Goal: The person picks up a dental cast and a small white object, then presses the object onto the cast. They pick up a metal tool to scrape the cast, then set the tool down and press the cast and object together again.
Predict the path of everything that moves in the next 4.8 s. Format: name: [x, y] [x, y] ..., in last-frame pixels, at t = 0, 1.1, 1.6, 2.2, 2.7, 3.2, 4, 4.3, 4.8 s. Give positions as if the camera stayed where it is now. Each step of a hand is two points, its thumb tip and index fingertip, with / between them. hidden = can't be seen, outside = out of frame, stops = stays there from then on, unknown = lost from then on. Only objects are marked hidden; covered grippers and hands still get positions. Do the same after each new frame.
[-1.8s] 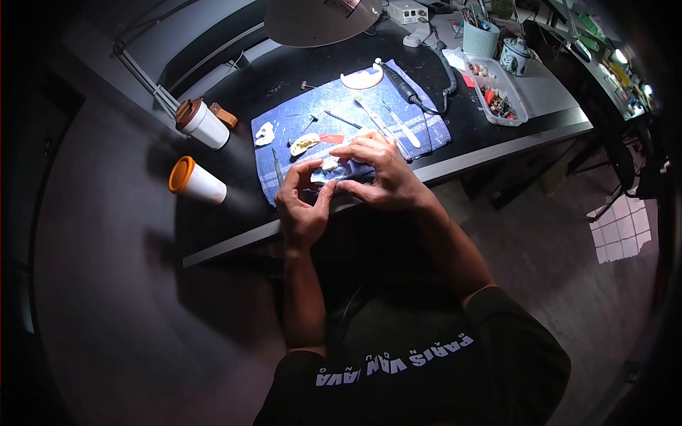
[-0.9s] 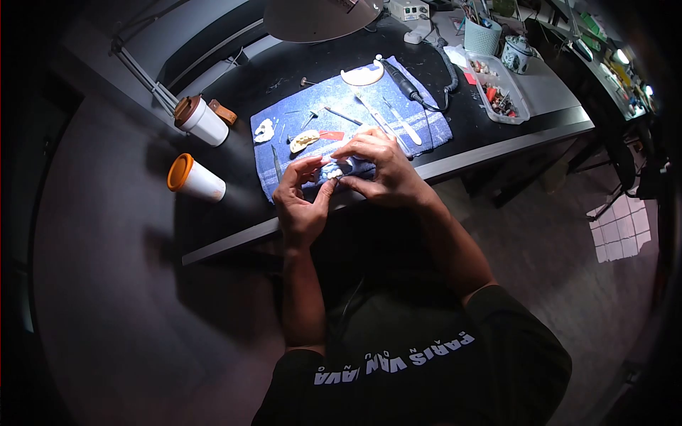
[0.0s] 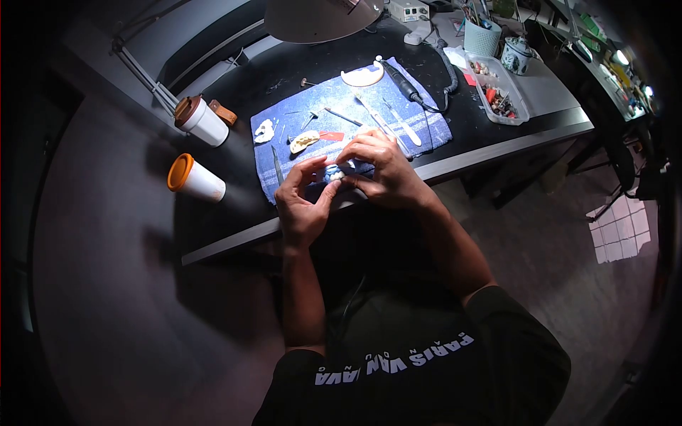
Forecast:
right hand: [346, 181]/[343, 163] [344, 182]/[341, 162] [345, 182]/[339, 161] [340, 172]/[341, 156] [340, 168]/[341, 161] [342, 172]/[339, 157] [342, 181]/[340, 164] stops

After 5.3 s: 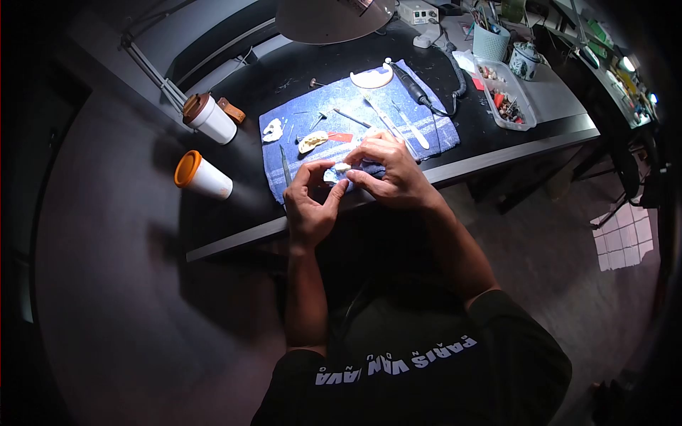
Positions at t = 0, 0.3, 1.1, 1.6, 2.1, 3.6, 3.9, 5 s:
blue dental cast: [336, 176] [340, 178] [337, 174] [338, 174] [338, 175] [342, 177] [349, 180] [349, 180]
metal scalpel tool: [412, 128] [412, 128] [412, 128] [404, 124] [414, 113] [436, 136] [395, 168] [401, 187]
left hand: [344, 179]/[332, 163] [348, 185]/[337, 171] [337, 177]/[328, 166] [337, 179]/[327, 167] [336, 180]/[326, 168] [339, 183]/[331, 175] [342, 189]/[337, 181] [340, 184]/[340, 172]
right hand: [351, 179]/[352, 166] [351, 173]/[355, 163] [406, 119]/[411, 109] [407, 128]/[416, 123] [421, 115]/[413, 113] [413, 125]/[422, 119] [376, 152]/[368, 146] [374, 187]/[372, 181]

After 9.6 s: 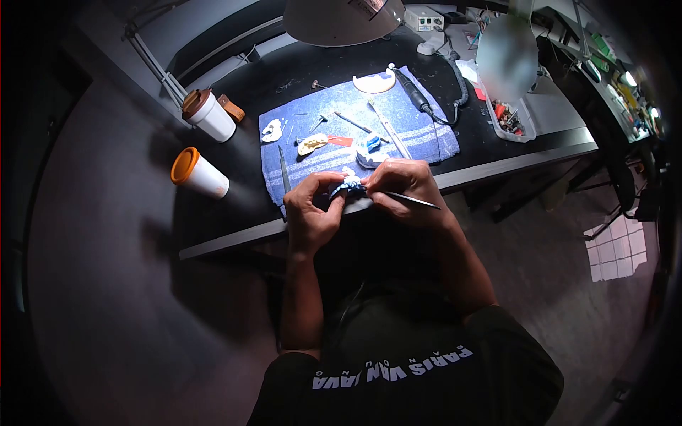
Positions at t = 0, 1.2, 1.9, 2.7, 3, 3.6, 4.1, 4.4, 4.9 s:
left hand: [341, 192]/[341, 177] [342, 190]/[335, 180] [345, 190]/[338, 180] [348, 198]/[337, 181] [347, 202]/[337, 179] [349, 204]/[339, 185] [359, 209]/[345, 188] stops

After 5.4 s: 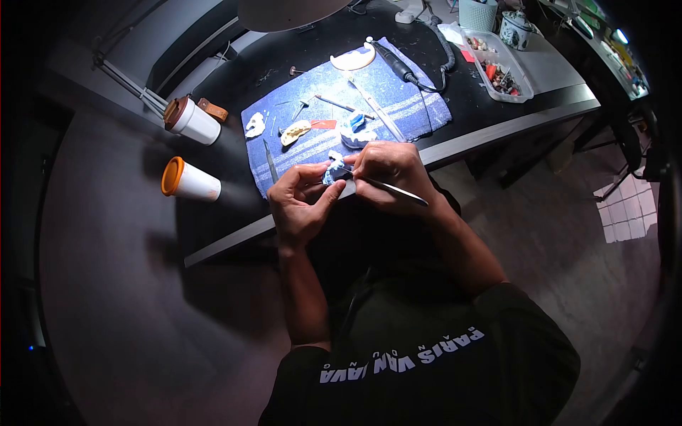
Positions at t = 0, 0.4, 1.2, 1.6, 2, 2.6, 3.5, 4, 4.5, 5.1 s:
left hand: [340, 183]/[326, 169] [335, 181]/[325, 168] [326, 177]/[322, 164] stops

